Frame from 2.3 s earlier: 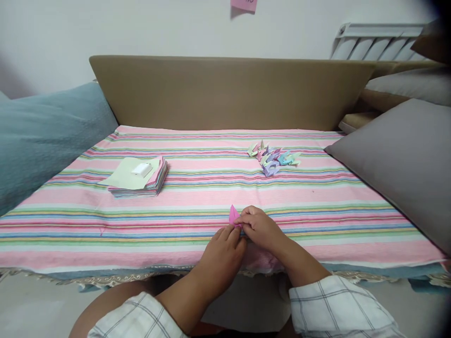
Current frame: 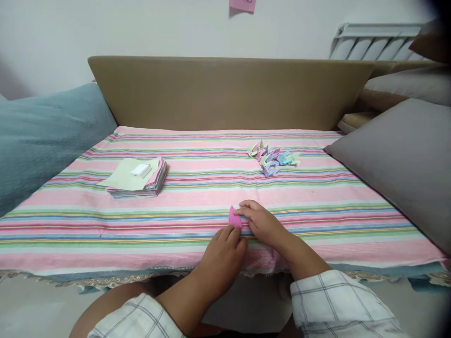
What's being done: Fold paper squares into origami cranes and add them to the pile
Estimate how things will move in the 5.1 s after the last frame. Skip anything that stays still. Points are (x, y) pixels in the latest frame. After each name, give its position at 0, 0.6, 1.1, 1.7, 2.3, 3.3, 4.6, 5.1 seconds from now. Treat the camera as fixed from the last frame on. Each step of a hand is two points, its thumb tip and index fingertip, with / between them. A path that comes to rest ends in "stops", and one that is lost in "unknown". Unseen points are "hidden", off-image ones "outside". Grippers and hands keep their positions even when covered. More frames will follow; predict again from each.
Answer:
pink origami crane: (235, 219) (235, 219) (235, 218) (234, 217) (228, 217) (234, 226) (233, 231) (230, 226)
left hand: (240, 252)/(243, 245) (241, 253)/(244, 245) (242, 253)/(244, 245) (240, 252)/(240, 248) (235, 225)/(228, 218) (238, 233)/(236, 229) (241, 238)/(238, 231) (237, 229)/(230, 229)
right hand: (251, 220)/(234, 213) (241, 219)/(230, 212) (247, 219)/(231, 211) (240, 220)/(237, 217) (236, 219)/(235, 213) (238, 224)/(232, 214) (240, 230)/(240, 231) (238, 229)/(234, 227)

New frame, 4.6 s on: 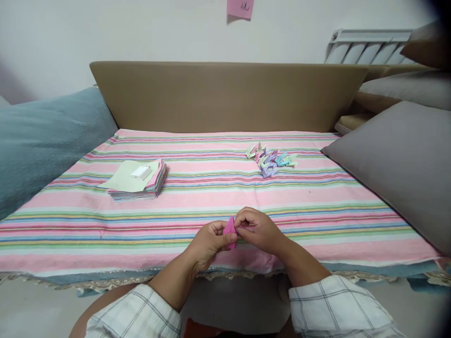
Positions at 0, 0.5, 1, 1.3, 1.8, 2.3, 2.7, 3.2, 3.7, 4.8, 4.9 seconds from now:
pink origami crane: (230, 231) (227, 226) (226, 224) (225, 223) (223, 223) (224, 223) (226, 226) (226, 226) (221, 221) (227, 213) (226, 213)
left hand: (239, 237)/(236, 231) (234, 229)/(228, 229) (232, 225)/(231, 224) (230, 223)/(229, 224) (229, 222)/(229, 223) (230, 223)/(229, 222) (231, 223)/(229, 223) (234, 224)/(229, 222) (227, 219)/(221, 220) (229, 222)/(218, 217) (228, 222)/(217, 218)
right hand: (237, 230)/(237, 231) (236, 229)/(232, 227) (232, 228)/(235, 226) (232, 226)/(236, 222) (230, 228)/(234, 222) (232, 222)/(229, 223) (231, 219)/(232, 225) (230, 220)/(234, 225) (223, 230)/(230, 237) (232, 218)/(233, 231) (238, 212)/(232, 226)

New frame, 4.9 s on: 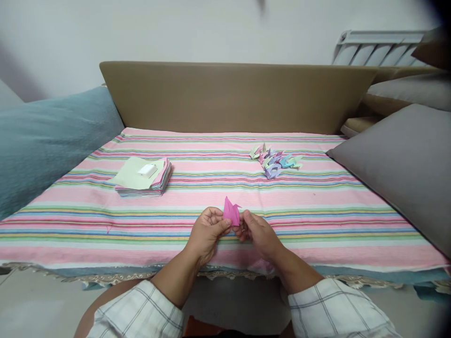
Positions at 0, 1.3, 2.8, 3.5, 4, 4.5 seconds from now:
pink origami crane: (231, 212) (234, 219) (234, 219) (234, 220) (237, 224) (236, 225)
left hand: (234, 221)/(222, 217) (232, 219)/(228, 219) (233, 220)/(233, 221) (233, 215)/(227, 221) (235, 216)/(234, 228) (233, 215)/(233, 232)
right hand: (243, 212)/(236, 225) (237, 221)/(236, 220) (237, 217)/(236, 215) (238, 216)/(231, 221) (238, 216)/(237, 232) (237, 217)/(237, 230)

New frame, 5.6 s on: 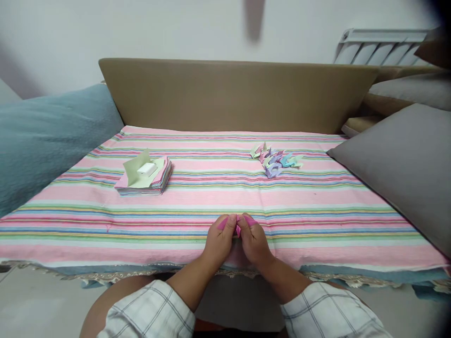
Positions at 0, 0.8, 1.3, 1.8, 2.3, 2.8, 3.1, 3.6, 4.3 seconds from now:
pink origami crane: (237, 225) (235, 219) (235, 219) (238, 220) (236, 217) (238, 214) (239, 212) stops
left hand: (235, 214)/(236, 230) (224, 207)/(237, 226) (225, 206)/(232, 228) (229, 208)/(234, 227) (226, 206)/(232, 214) (225, 207)/(227, 214) (225, 208)/(221, 214) (223, 208)/(220, 213) (228, 211)/(226, 219)
right hand: (239, 216)/(237, 231) (246, 211)/(238, 232) (246, 210)/(240, 229) (246, 209)/(242, 225) (249, 206)/(246, 217) (252, 204)/(255, 208) (255, 202)/(256, 207) (260, 201)/(260, 202) (245, 211)/(246, 209)

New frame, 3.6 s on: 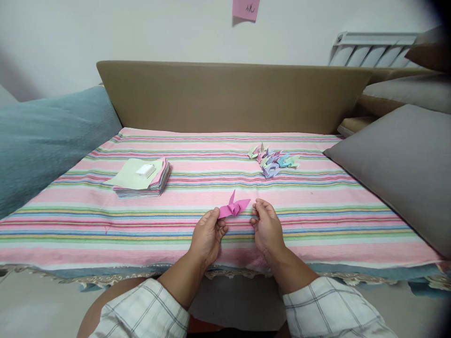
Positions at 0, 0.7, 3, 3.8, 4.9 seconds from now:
pink origami crane: (233, 207) (234, 211) (274, 168) (274, 172) (274, 172)
left hand: (220, 208)/(218, 214) (225, 211)/(223, 219) (225, 207)/(228, 214) (225, 205)/(227, 211) (140, 188)/(139, 189)
right hand: (257, 201)/(257, 202) (242, 211)/(243, 209) (280, 170)/(279, 172) unknown

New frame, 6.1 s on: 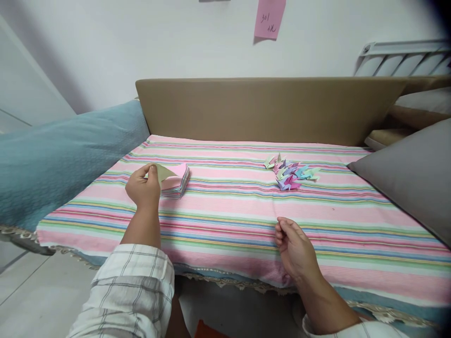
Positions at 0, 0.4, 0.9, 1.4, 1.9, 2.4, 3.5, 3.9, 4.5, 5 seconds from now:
pale green paper square: (161, 173) (202, 169) (246, 211) (253, 231) (250, 234) (247, 224) (243, 219) (244, 216) (245, 215) (247, 216)
left hand: (152, 167)/(152, 164) (193, 175)/(195, 171) (246, 234)/(252, 232) (240, 252)/(247, 230) (228, 238)/(234, 228) (225, 231)/(227, 230) (220, 222)/(214, 226) (249, 256)/(251, 231) unknown
right hand: (280, 221)/(279, 220) (281, 220)/(280, 219) (266, 240)/(263, 215) (274, 235)/(258, 226) (278, 234)/(266, 230) (274, 233)/(265, 232) (265, 225)/(273, 233) (266, 226)/(272, 231) (261, 229)/(257, 224) (266, 232)/(263, 233)

